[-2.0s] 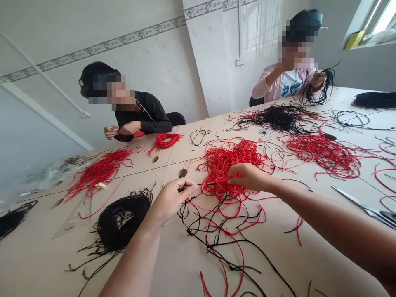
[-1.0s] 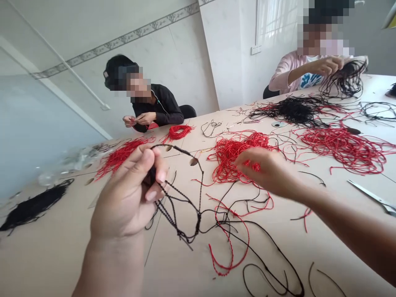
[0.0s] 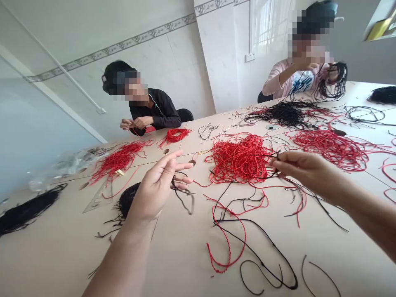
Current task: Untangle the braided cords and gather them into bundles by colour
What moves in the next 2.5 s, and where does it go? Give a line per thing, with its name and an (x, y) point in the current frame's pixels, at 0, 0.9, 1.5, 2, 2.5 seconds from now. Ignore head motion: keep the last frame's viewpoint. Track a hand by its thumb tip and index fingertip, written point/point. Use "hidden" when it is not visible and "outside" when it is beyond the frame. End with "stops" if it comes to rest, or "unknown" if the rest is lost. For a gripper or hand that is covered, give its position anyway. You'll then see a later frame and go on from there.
small bunch of black braided cords: (183, 186) (248, 200) (255, 191) (289, 191) (327, 190)
left hand: (180, 156)/(183, 151) (224, 167)/(226, 154) (259, 197)/(259, 175) (231, 199)/(233, 200) (227, 214)/(227, 219)
right hand: (268, 164)/(277, 174) (244, 192)/(242, 192) (260, 178)/(243, 174) unknown

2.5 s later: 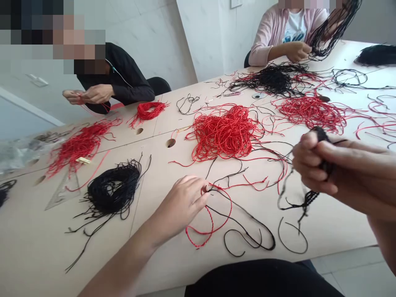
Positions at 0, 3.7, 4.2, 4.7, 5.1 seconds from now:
small bunch of black braided cords: (319, 161) hidden hidden hidden (280, 146)
tangled bundle of black braided cords: hidden (178, 197) (159, 206) (158, 171) (174, 158)
left hand: (208, 193)/(208, 198) (163, 231)/(164, 226) (153, 205)/(157, 202) (150, 157)/(150, 167) (158, 148)/(147, 146)

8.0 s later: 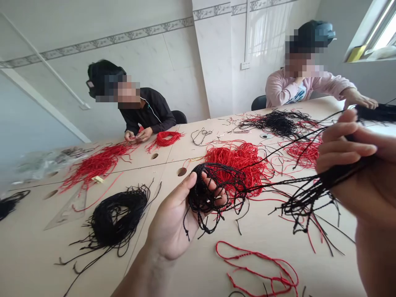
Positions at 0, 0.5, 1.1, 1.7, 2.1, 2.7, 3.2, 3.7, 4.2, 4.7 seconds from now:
small bunch of black braided cords: (325, 181) (278, 206) (282, 197) (272, 192) (265, 195) (264, 200) (263, 200) (289, 180) (270, 200) (269, 197)
tangled bundle of black braided cords: (212, 194) (224, 205) (234, 210) (240, 215) (227, 210) (225, 210) (222, 205) (216, 208) (224, 205) (234, 196)
left hand: (197, 175)/(208, 178) (219, 184)/(234, 178) (223, 198)/(234, 187) (226, 194)/(232, 188) (240, 216)/(233, 183) (231, 208)/(228, 186) (233, 205)/(226, 185) (204, 184)/(213, 177) (210, 183)/(236, 179) (230, 210)/(236, 183)
right hand: (339, 132)/(343, 117) (231, 212)/(236, 200) (241, 209)/(245, 197) (245, 210)/(242, 188) (242, 210)/(238, 199) (244, 208)/(244, 201) (230, 235)/(238, 214) (293, 149)/(291, 152) (230, 216)/(239, 208) (235, 199)/(243, 194)

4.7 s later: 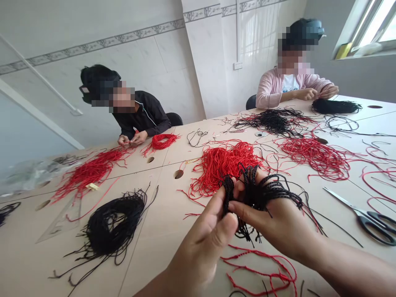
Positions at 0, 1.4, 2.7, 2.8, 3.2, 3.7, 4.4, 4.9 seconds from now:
small bunch of black braided cords: (263, 195) (285, 239) (298, 184) (296, 184) (311, 174) (235, 210) (245, 270) (158, 255)
tangled bundle of black braided cords: (229, 196) (232, 214) hidden hidden hidden hidden hidden hidden
left hand: (225, 210)/(231, 183) (219, 194)/(234, 182) (208, 202)/(215, 176) (205, 198)/(219, 176) (200, 187)/(203, 168) (204, 191)/(209, 169) outside/(243, 209) (102, 279)/(112, 268)
right hand: (229, 199)/(238, 193) (233, 227)/(220, 227) (298, 147)/(302, 143) (298, 146)/(301, 144) (315, 124)/(319, 118) (219, 216)/(218, 197) unknown

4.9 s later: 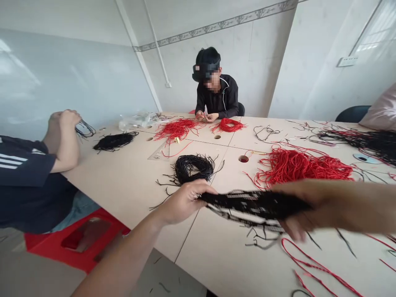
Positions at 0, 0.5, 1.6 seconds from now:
large coil of black cords: (194, 169) (191, 173) (220, 194)

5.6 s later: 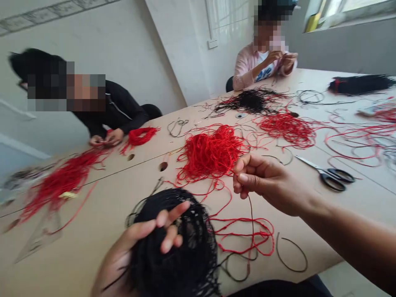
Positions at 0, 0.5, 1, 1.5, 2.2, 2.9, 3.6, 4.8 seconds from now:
large coil of black cords: (173, 243) (190, 258) (188, 237) (188, 234) (188, 231) stops
short red tie string: (251, 210) (200, 215) (196, 201) (195, 205) (185, 192) (189, 194) (187, 203) (193, 197)
left hand: (160, 224)/(166, 222) (179, 222)/(189, 221) (193, 234)/(191, 232) unknown
right hand: (235, 178)/(237, 177) (185, 199)/(189, 198) (190, 203)/(200, 200) (192, 210)/(199, 211) (180, 207)/(188, 208) (185, 198)/(191, 204) (182, 202)/(188, 208) (199, 191)/(199, 198)

